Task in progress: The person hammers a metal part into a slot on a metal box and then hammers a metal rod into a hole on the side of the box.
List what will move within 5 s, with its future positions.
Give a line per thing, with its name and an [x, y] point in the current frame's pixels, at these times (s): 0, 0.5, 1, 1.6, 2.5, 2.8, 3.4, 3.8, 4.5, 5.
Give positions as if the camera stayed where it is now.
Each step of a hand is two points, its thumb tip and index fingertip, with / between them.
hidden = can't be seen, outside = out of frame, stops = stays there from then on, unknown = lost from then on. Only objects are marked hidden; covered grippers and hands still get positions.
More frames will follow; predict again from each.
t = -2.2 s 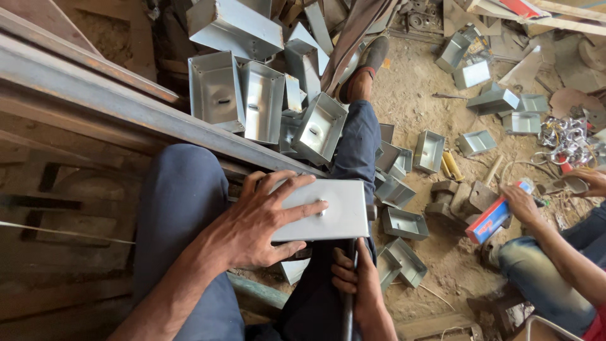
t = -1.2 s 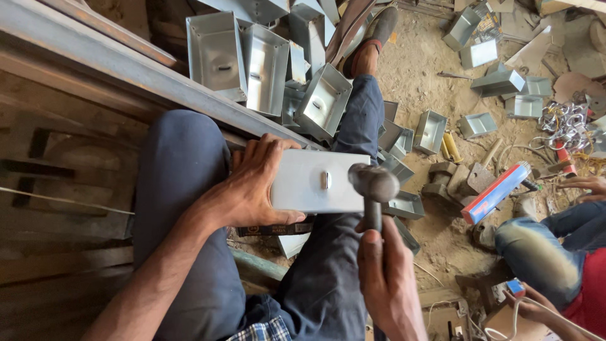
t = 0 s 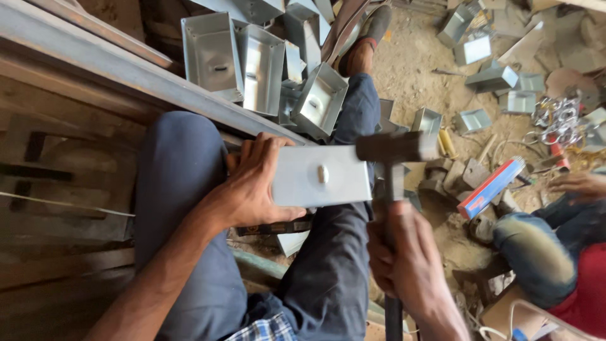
silver metal box with loop: [321, 175] [320, 172] [312, 170] [301, 171] [298, 173] [298, 173] [295, 172] [295, 172] [280, 168] [281, 169]
steel hammer: [395, 194] [399, 188] [381, 225] [360, 220] [356, 221] [356, 218] [355, 219] [355, 218] [349, 219] [347, 219]
left hand: [299, 214]/[287, 141] [302, 213]/[289, 139] [291, 202]/[280, 126] [272, 145]/[267, 120] [284, 151]/[263, 125] [283, 155]/[265, 129] [290, 162]/[260, 124] [288, 154]/[266, 122] [276, 152]/[249, 119] [277, 168]/[238, 111]
right hand: [403, 207]/[374, 222] [403, 198]/[374, 216] [397, 226]/[365, 238] [369, 214]/[349, 224] [367, 210]/[347, 222] [367, 210]/[347, 220] [367, 210]/[346, 219] [366, 208]/[345, 217] [362, 206]/[338, 214] [357, 207]/[335, 209]

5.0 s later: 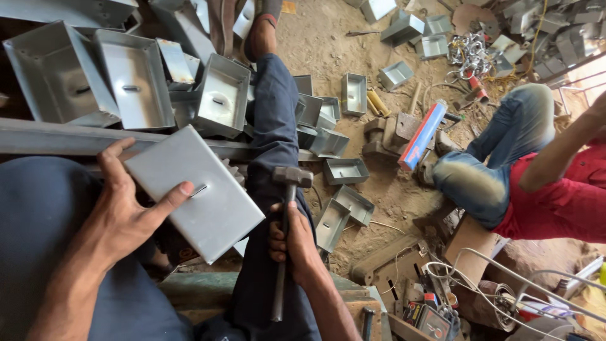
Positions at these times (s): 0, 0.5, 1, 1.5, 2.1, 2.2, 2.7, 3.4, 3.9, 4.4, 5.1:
silver metal box with loop: [195, 192] [196, 193] [206, 190] [214, 184] stops
left hand: [186, 195]/[126, 144] [184, 191]/[144, 156] [194, 193]/[145, 145] [211, 191]/[150, 135] [203, 181]/[141, 132] [203, 180]/[136, 132] [204, 186]/[154, 139] [204, 184]/[149, 136] [203, 185]/[149, 136] [203, 185]/[150, 137] [181, 165]/[162, 144]
right hand: [293, 203]/[273, 212] [293, 203]/[273, 213] [305, 197]/[276, 204] [296, 198]/[280, 205] stops

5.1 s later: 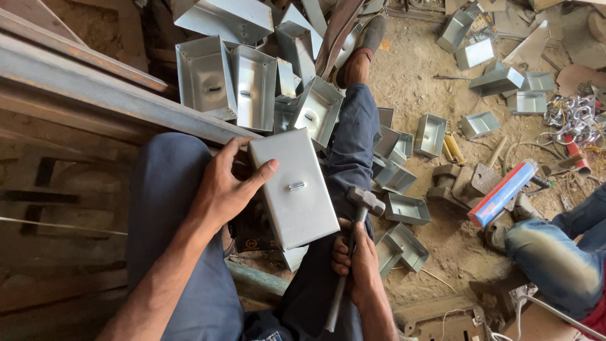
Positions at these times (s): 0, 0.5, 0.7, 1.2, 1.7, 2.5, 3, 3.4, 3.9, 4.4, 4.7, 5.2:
silver metal box with loop: [294, 188] [308, 207] [298, 193] [242, 132] [295, 195] [293, 188] [289, 184] [290, 184] [288, 182] [290, 182] [286, 184] [288, 188]
steel hammer: [355, 237] [355, 236] [368, 240] [355, 256] [380, 256] [337, 193] [360, 172] [330, 181] [317, 179] [336, 186] [335, 193] [356, 232]
left hand: [278, 168]/[260, 146] [292, 190]/[291, 148] [270, 174]/[270, 133] [169, 121]/[204, 105] [270, 166]/[272, 140] [279, 167]/[255, 140] [277, 163]/[251, 134] [279, 163]/[254, 136] [275, 162]/[253, 139] [277, 162]/[250, 136] [274, 163]/[251, 137] [292, 193]/[289, 150]
right hand: [358, 223]/[337, 223] [362, 223]/[340, 224] [374, 228]/[357, 236] [367, 247]/[346, 253] [381, 264]/[365, 257] [356, 213]/[347, 176] [364, 206]/[348, 164] [347, 209]/[329, 171] [336, 211]/[310, 170] [342, 215]/[325, 171] [343, 217]/[338, 177] [357, 232]/[360, 221]

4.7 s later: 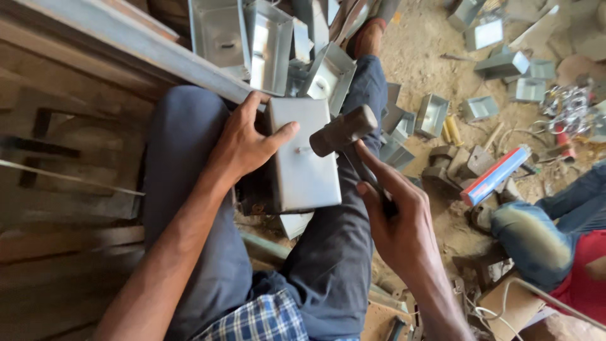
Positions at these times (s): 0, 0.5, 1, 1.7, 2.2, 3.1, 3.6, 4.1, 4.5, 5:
silver metal box with loop: [303, 153] [309, 156] [303, 160] [323, 155] [326, 156] [322, 151] stops
steel hammer: [360, 163] [366, 207] [358, 204] [363, 208] [420, 204] [391, 146] [376, 152] [374, 156] [394, 179] [417, 191]
left hand: [295, 130]/[270, 102] [312, 161]/[313, 117] [265, 179]/[346, 161] [336, 195]/[331, 115] [326, 195]/[300, 124] stops
right hand: [365, 187]/[365, 146] [368, 208]/[370, 197] [358, 201]/[362, 193] [362, 200]/[367, 189] [405, 218]/[431, 195] [385, 176]/[390, 135] [376, 175]/[375, 132] [384, 178]/[381, 135] [384, 205]/[401, 165] [400, 206]/[411, 176]

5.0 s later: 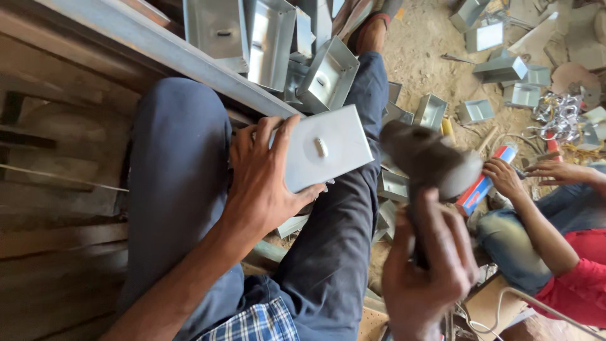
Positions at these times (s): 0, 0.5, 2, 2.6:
silver metal box with loop: [319, 149] [318, 146] [319, 135] [305, 129]
steel hammer: [423, 199] [369, 169] [314, 200] [313, 194]
left hand: [321, 188]/[295, 112] [322, 187]/[296, 110] [280, 167]/[289, 111] [256, 157]/[283, 111]
right hand: [402, 213]/[419, 182] [377, 201]/[379, 156] [300, 215]/[322, 172] [307, 218]/[318, 179]

